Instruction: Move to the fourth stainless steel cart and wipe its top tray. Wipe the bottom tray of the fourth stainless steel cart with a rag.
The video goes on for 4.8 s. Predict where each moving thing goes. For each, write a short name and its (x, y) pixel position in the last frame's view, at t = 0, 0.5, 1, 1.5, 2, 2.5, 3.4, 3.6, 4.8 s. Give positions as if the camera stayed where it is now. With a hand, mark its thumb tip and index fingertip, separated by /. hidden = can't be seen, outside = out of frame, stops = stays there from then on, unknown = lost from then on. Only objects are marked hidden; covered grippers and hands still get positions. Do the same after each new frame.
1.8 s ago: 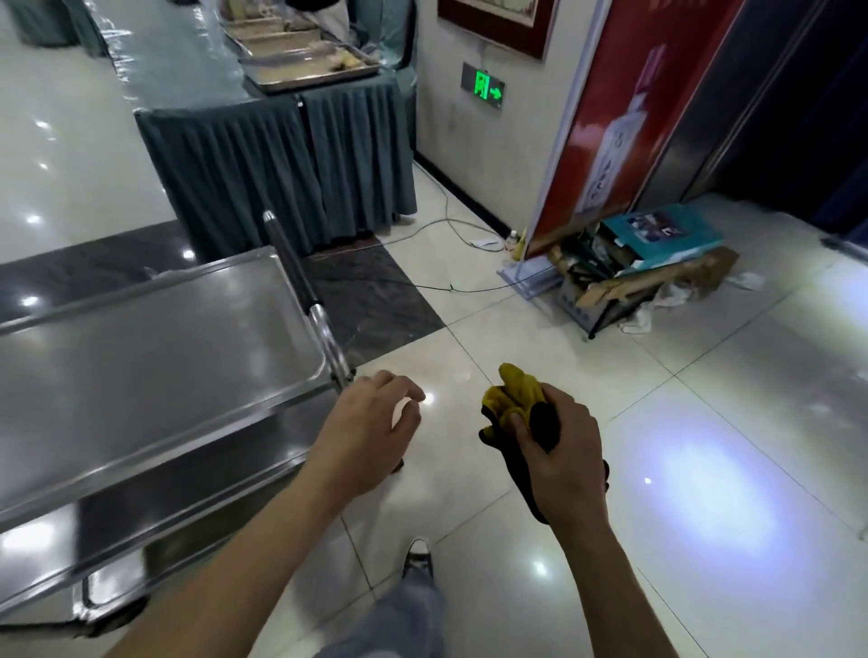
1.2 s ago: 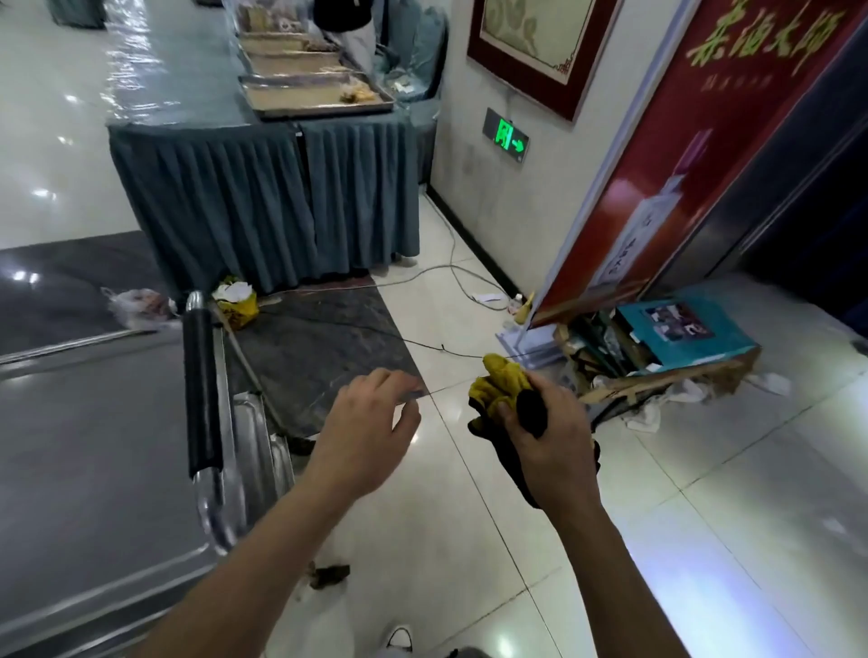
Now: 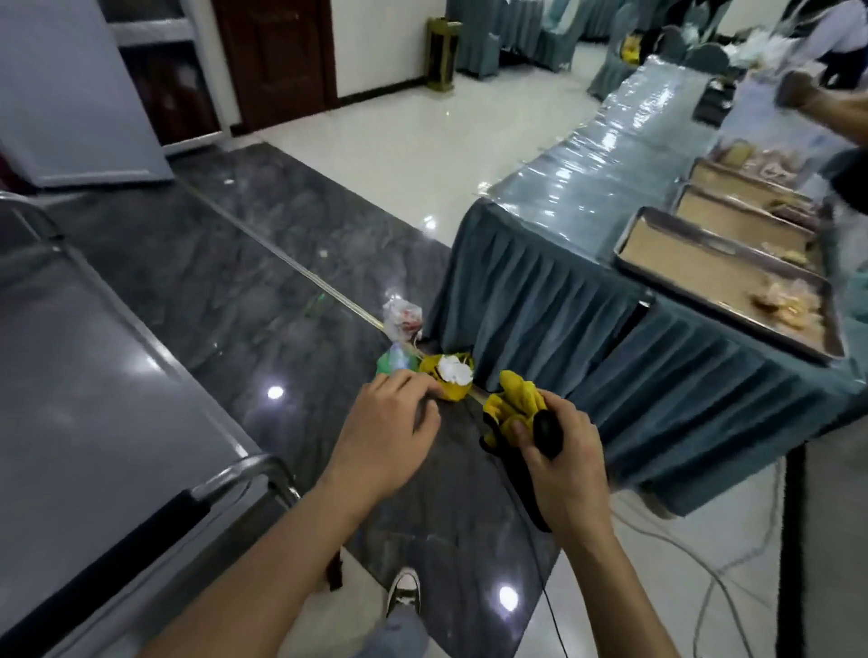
yellow and black cleaning rag: (522, 425) (438, 256) (335, 182) (191, 180) (148, 208) (177, 279) (83, 363) (104, 394) (144, 382)
left hand: (432, 401)/(439, 393) (366, 253)/(368, 249) (292, 194)/(290, 191) (164, 186)/(157, 185) (139, 201)/(136, 214) (211, 287)/(199, 297) (178, 383)/(158, 399) (180, 384)/(159, 403) (186, 382)/(173, 411)
right hand: (517, 425)/(536, 394) (432, 252)/(437, 229) (333, 182)/(327, 168) (187, 180)/(171, 168) (147, 207)/(121, 202) (175, 280)/(155, 285) (89, 369)/(57, 366) (125, 405)/(90, 414) (162, 385)/(129, 394)

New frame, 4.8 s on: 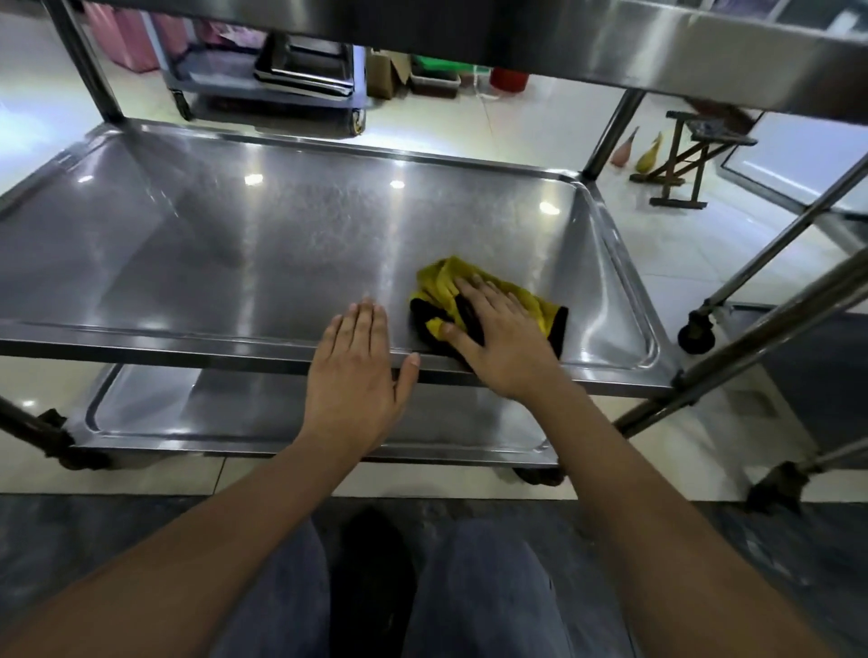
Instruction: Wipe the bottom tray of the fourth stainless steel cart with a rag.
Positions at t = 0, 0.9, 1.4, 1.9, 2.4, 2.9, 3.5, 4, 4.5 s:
yellow and black cleaning rag: (477, 307) (464, 294) (224, 248) (150, 228) (19, 258) (203, 281) (109, 279) (67, 261) (61, 251)
left hand: (415, 354)/(374, 310) (85, 340)/(34, 301) (91, 342)/(27, 299) (0, 333)/outside (8, 342)/outside outside outside outside outside
right hand: (447, 324)/(465, 279) (415, 294)/(448, 260) (184, 269)/(198, 228) (83, 241)/(113, 204) outside (170, 298)/(185, 258) (85, 304)/(98, 264) (23, 289)/(41, 253) (42, 261)/(50, 223)

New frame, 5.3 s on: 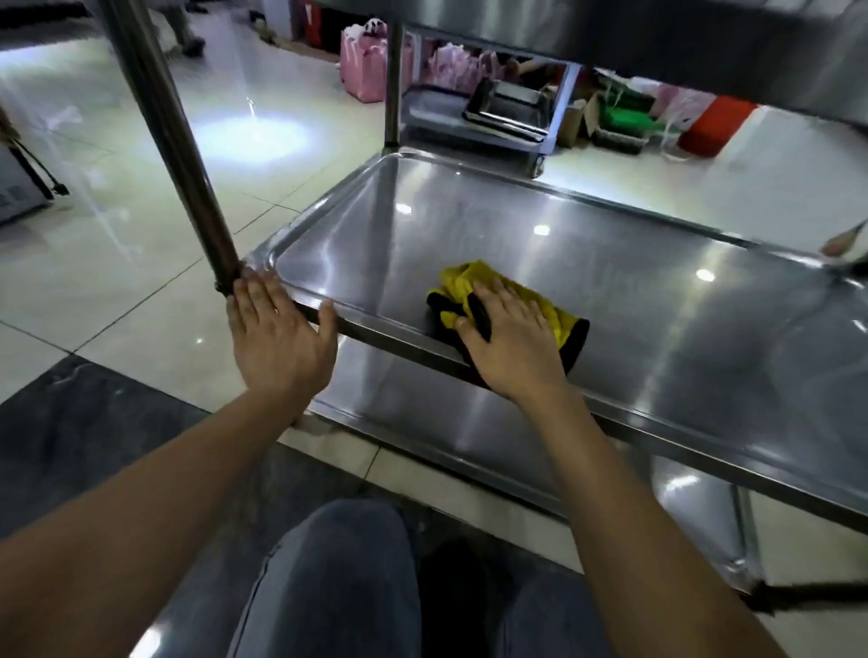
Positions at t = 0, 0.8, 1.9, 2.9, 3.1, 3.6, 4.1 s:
yellow and black cleaning rag: (500, 311) (787, 403) outside (800, 605) (759, 553) (685, 509) (631, 467)
left hand: (339, 304)/(285, 274) (485, 357)/(455, 312) (490, 347)/(456, 304) (482, 380)/(452, 337) (498, 499)/(482, 452) (536, 521)/(535, 479) (537, 527)/(535, 478)
right hand: (458, 318)/(476, 282) (709, 366)/(752, 348) outside (820, 623)/(810, 598) (765, 556)/(774, 547) (682, 497)/(706, 478) (616, 464)/(636, 439)

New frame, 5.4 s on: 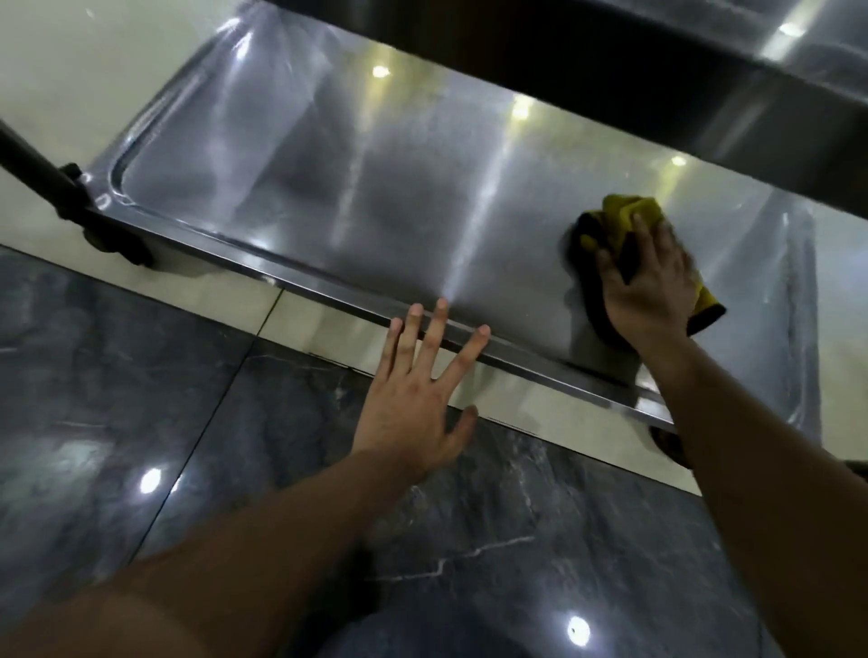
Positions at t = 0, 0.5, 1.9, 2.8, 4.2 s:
yellow and black cleaning rag: (635, 262) (438, 245) (210, 161) (310, 184) (399, 253)
left hand: (475, 402)/(477, 324) (473, 411)/(472, 329) (235, 313)/(208, 244) (231, 314)/(187, 243) (251, 315)/(187, 243)
right hand: (583, 255)/(616, 220) (411, 264)/(411, 211) (175, 167)/(171, 124) (276, 179)/(291, 141) (372, 265)/(388, 219)

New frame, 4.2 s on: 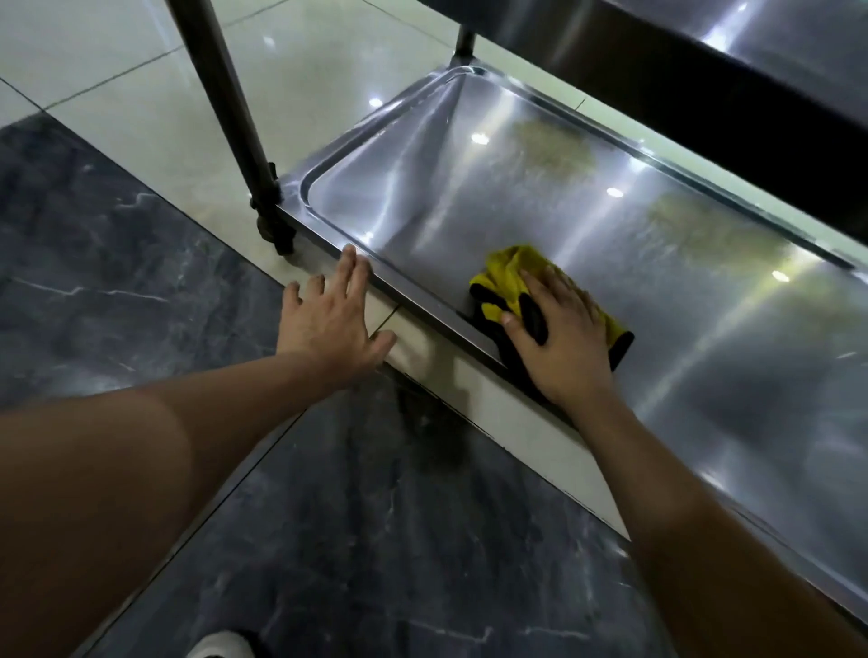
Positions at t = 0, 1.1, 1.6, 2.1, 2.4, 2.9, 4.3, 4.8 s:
yellow and black cleaning rag: (540, 311) outside (653, 302) (814, 410) outside (728, 399) (363, 187) (405, 260)
left hand: (392, 330)/(359, 254) (551, 432)/(541, 343) (554, 422)/(536, 336) (545, 424)/(534, 336) (563, 429)/(543, 340) (575, 426)/(546, 341) (379, 332)/(367, 251) (285, 354)/(270, 294)
right hand: (514, 315)/(536, 277) outside (613, 286)/(652, 262) (790, 389)/(832, 374) (843, 477)/outside (694, 377)/(741, 359) (333, 201)/(331, 169) (409, 290)/(409, 248)

